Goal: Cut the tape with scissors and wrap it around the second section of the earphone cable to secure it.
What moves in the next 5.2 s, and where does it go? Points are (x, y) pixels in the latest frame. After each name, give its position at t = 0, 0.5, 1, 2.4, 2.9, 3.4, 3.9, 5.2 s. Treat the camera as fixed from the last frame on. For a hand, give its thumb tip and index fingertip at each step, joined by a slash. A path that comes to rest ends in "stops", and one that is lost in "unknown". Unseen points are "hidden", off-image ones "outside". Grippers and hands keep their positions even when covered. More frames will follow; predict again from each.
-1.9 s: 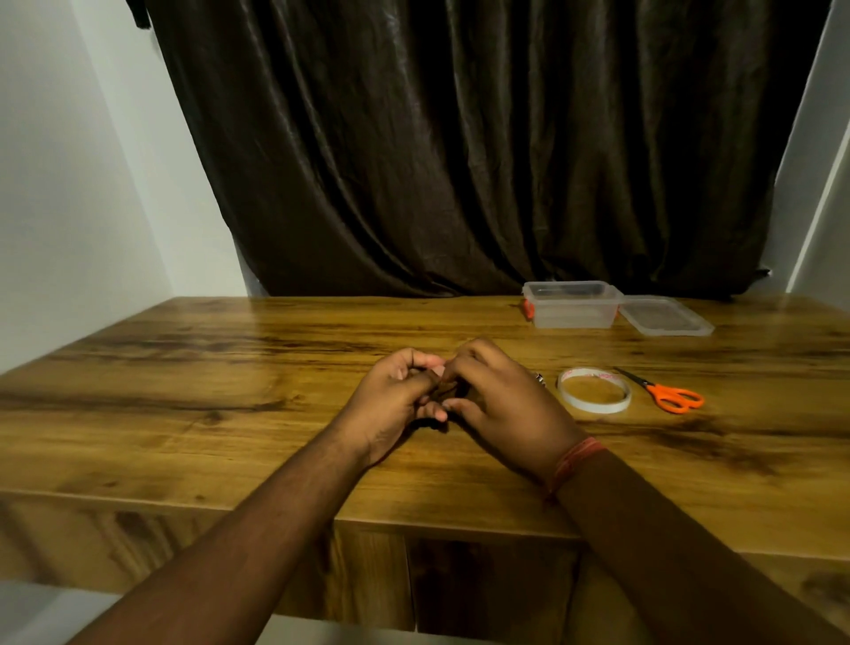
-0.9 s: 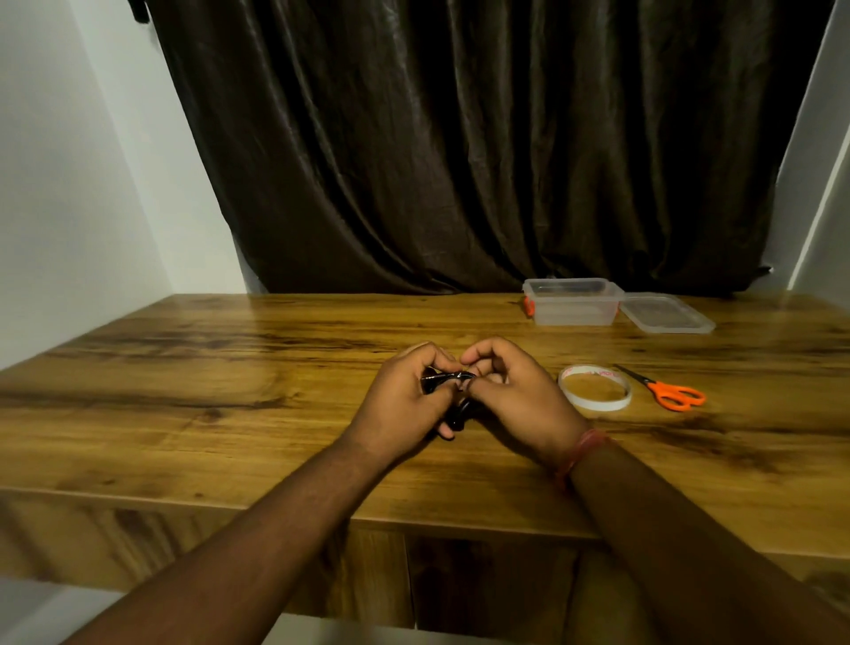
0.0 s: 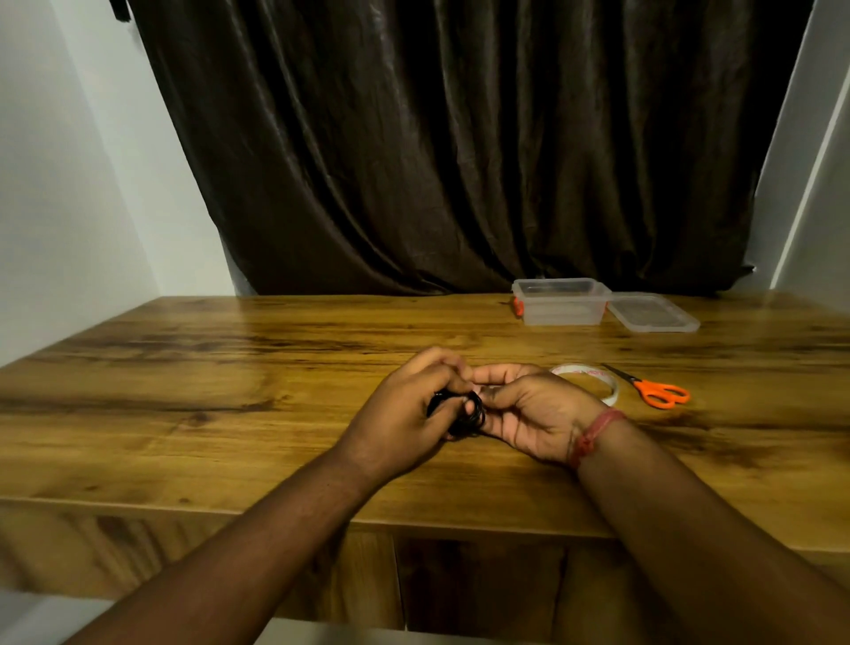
coiled black earphone cable: (460, 412) (465, 415) (466, 419) (443, 405) (438, 408) (434, 409) (423, 404) (440, 408)
left hand: (464, 398)/(468, 392) (464, 402)/(471, 392) (469, 405)/(475, 400) (449, 386)/(443, 387) (442, 382)/(437, 381) (437, 380)/(431, 378) (428, 370)/(428, 366) (446, 378)/(441, 375)
right hand: (469, 399)/(448, 383) (472, 377)/(459, 372) (464, 389)/(457, 378) (453, 381)/(452, 358) (453, 390)/(436, 369) (446, 402)/(432, 380) (437, 401)/(412, 375) (451, 391)/(454, 383)

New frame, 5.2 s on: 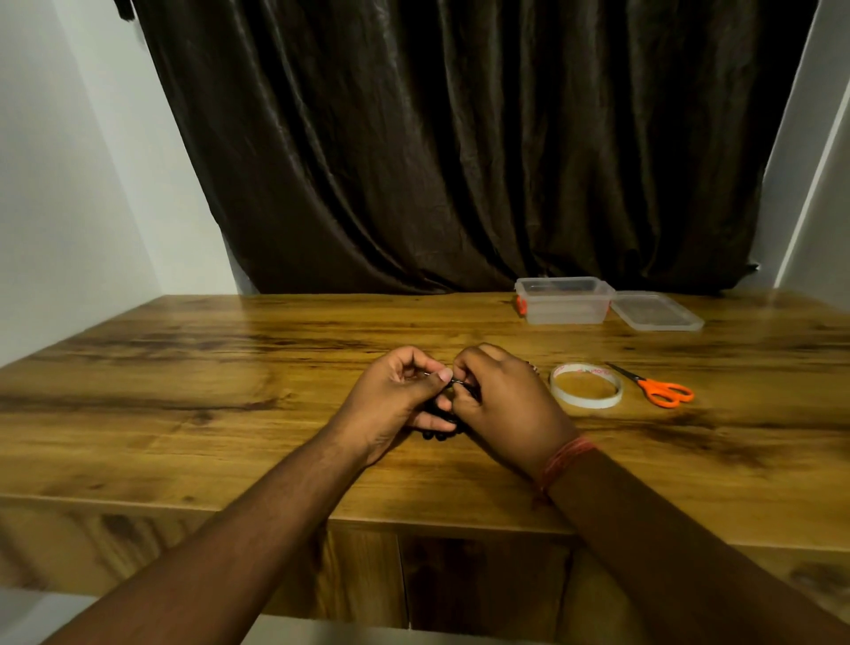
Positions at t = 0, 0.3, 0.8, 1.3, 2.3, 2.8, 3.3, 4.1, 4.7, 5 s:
coiled black earphone cable: (444, 406) (445, 398) (452, 403) (462, 371) (464, 393) (463, 407) (458, 396) (455, 400) stops
left hand: (450, 376)/(444, 373) (445, 373)/(438, 365) (452, 377)/(452, 366) (443, 370)/(442, 352) (447, 379)/(440, 369) (455, 378)/(455, 370) (443, 368)/(438, 368) (439, 377)/(429, 376) (448, 379)/(438, 377) (448, 383)/(452, 372)
right hand: (455, 389)/(458, 381) (458, 380)/(457, 367) (462, 372)/(457, 363) (468, 360)/(466, 347) (462, 372)/(466, 350) (459, 381)/(458, 370) (464, 376)/(464, 364) (461, 376)/(461, 366) stops

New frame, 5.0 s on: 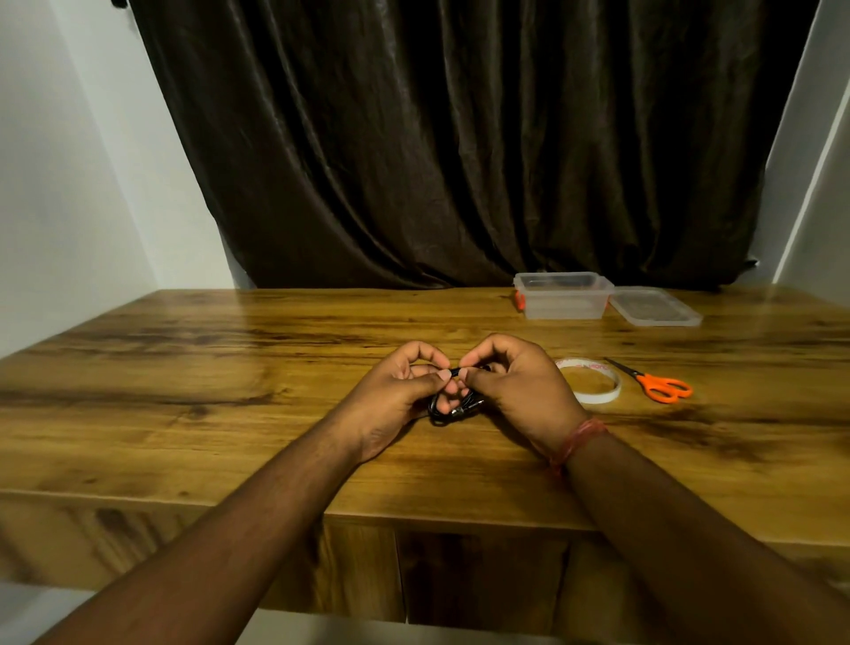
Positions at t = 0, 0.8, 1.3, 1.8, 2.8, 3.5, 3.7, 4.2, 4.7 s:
coiled black earphone cable: (456, 399) (450, 397) (442, 385) (434, 371) (448, 351) (450, 355) (442, 350) (440, 358) (431, 362)
white tape roll: (586, 380) (586, 380) (586, 380) (545, 377) (467, 371) (466, 375) (473, 371) (479, 356) (474, 359)
left hand: (446, 378)/(450, 367) (434, 357)/(454, 374) (422, 351)/(441, 366) (413, 347)/(435, 352) (466, 376)/(462, 353) (470, 375)/(462, 368) (461, 368)/(456, 362) (451, 367)/(453, 365) (439, 370)/(443, 371)
right hand: (463, 372)/(463, 367) (458, 373)/(458, 367) (551, 331)/(541, 322) (541, 385)/(552, 383) (480, 380)/(469, 359) (485, 372)/(473, 370) (486, 372)/(473, 371) (480, 373)/(470, 366) (483, 366)/(470, 363)

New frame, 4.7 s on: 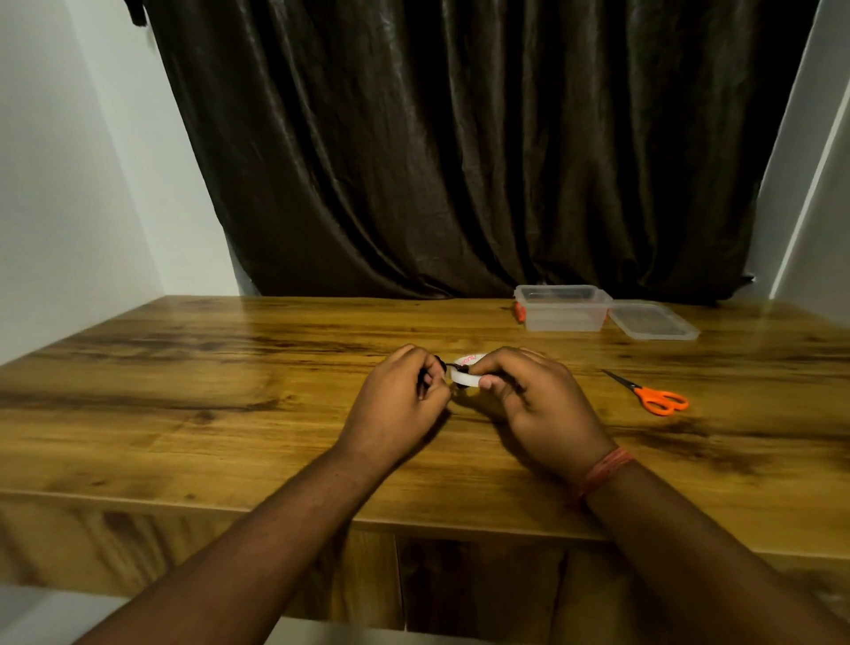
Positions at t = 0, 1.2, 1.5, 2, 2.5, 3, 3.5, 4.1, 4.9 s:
coiled black earphone cable: (433, 372) (448, 394) (446, 390) (449, 404) (449, 411) (412, 369) (430, 367) (424, 377) (415, 376)
white tape roll: (475, 371) (496, 362) (488, 360) (481, 393) (491, 390) (497, 362) (482, 378) (480, 372) (476, 376)
left hand: (440, 380)/(444, 382) (434, 382)/(454, 368) (430, 381)/(446, 368) (440, 396)/(447, 394) (442, 395)/(461, 394) (426, 361)/(431, 358) (454, 378)/(451, 375) (446, 369)/(450, 364) (441, 368)/(446, 372)
right hand: (483, 377)/(471, 374) (513, 353)/(498, 352) (497, 370)/(473, 360) (443, 400)/(444, 374) (464, 380)/(461, 382) (494, 366)/(488, 344) (469, 388)/(468, 359) (478, 383)/(473, 355) (480, 385)/(473, 359)

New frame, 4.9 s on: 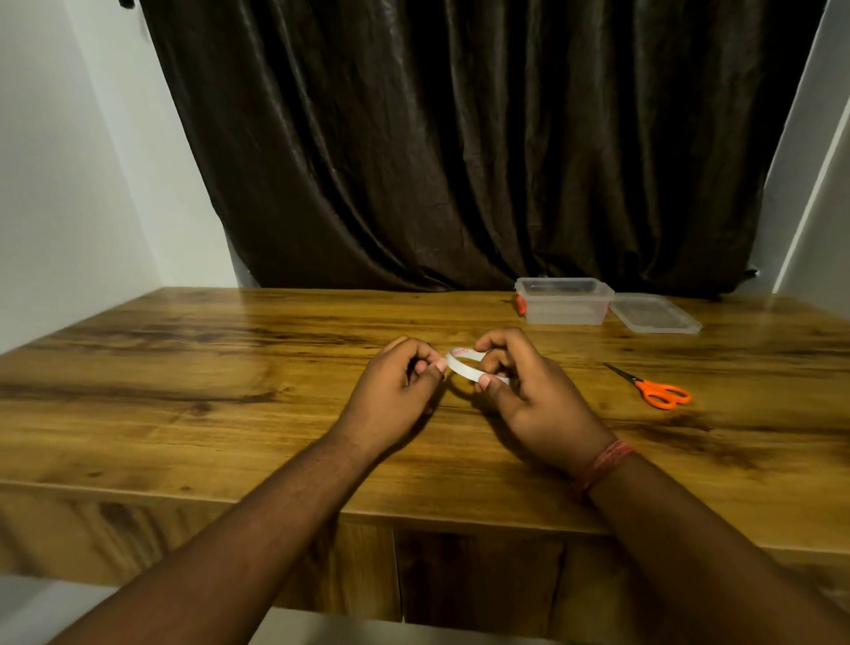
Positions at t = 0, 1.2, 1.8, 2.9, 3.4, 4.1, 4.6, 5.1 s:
coiled black earphone cable: (414, 368) (436, 374) (434, 372) (434, 372) (428, 370) (425, 373) (423, 376) (432, 371)
left hand: (440, 360)/(445, 364) (464, 379)/(459, 384) (463, 377)/(458, 382) (459, 373)/(451, 384) (455, 377)/(450, 372) (460, 376)/(451, 383) (463, 378)/(454, 376) (456, 379)/(452, 382)
right hand: (479, 377)/(473, 351) (472, 379)/(470, 387) (465, 389)/(458, 380) (468, 386)/(461, 385) (466, 386)/(461, 388) (467, 383)/(462, 383) stops

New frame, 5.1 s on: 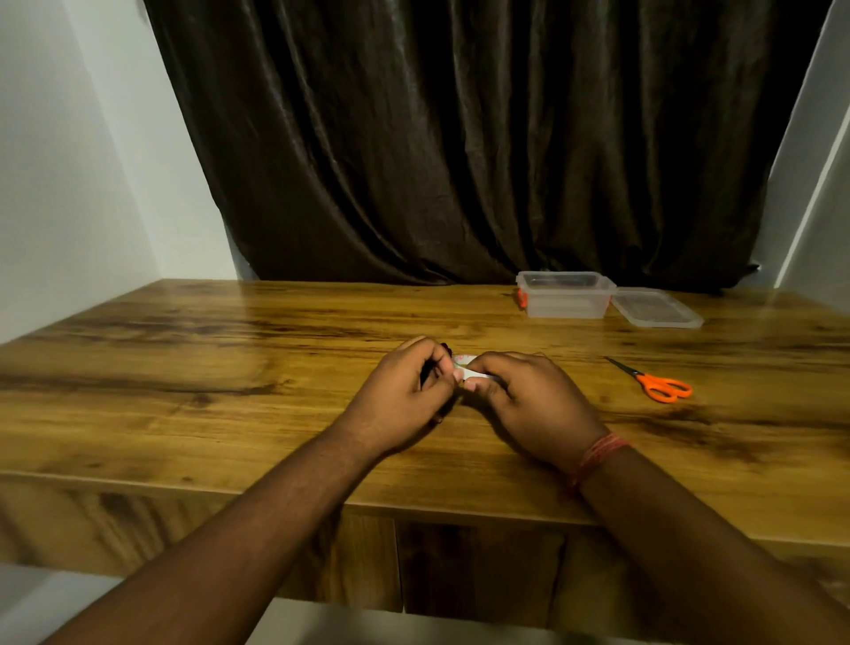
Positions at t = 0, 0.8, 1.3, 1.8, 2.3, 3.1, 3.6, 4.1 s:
coiled black earphone cable: (433, 363) (440, 362) (439, 361) (434, 359) (422, 348) (410, 342) (418, 353) (414, 350)
white tape roll: (473, 368) (477, 365) (474, 366) (476, 362) (478, 369) (458, 380) (443, 398) (441, 396)
orange-handled scissors: (652, 383) (652, 383) (652, 383) (652, 383) (652, 383) (652, 383) (652, 384) (613, 411)
left hand: (458, 371)/(453, 375) (459, 369)/(460, 366) (459, 373)/(453, 367) (453, 360)/(454, 364) (416, 340)/(425, 342) (402, 332)/(407, 337) (407, 338)/(417, 346) (405, 338)/(416, 343)
right hand: (468, 379)/(461, 372) (469, 373)/(462, 361) (467, 377)/(462, 371) (471, 371)/(462, 365) (502, 351)/(497, 369) (504, 356)/(496, 355) (664, 396)/(680, 396) (616, 418)/(622, 404)

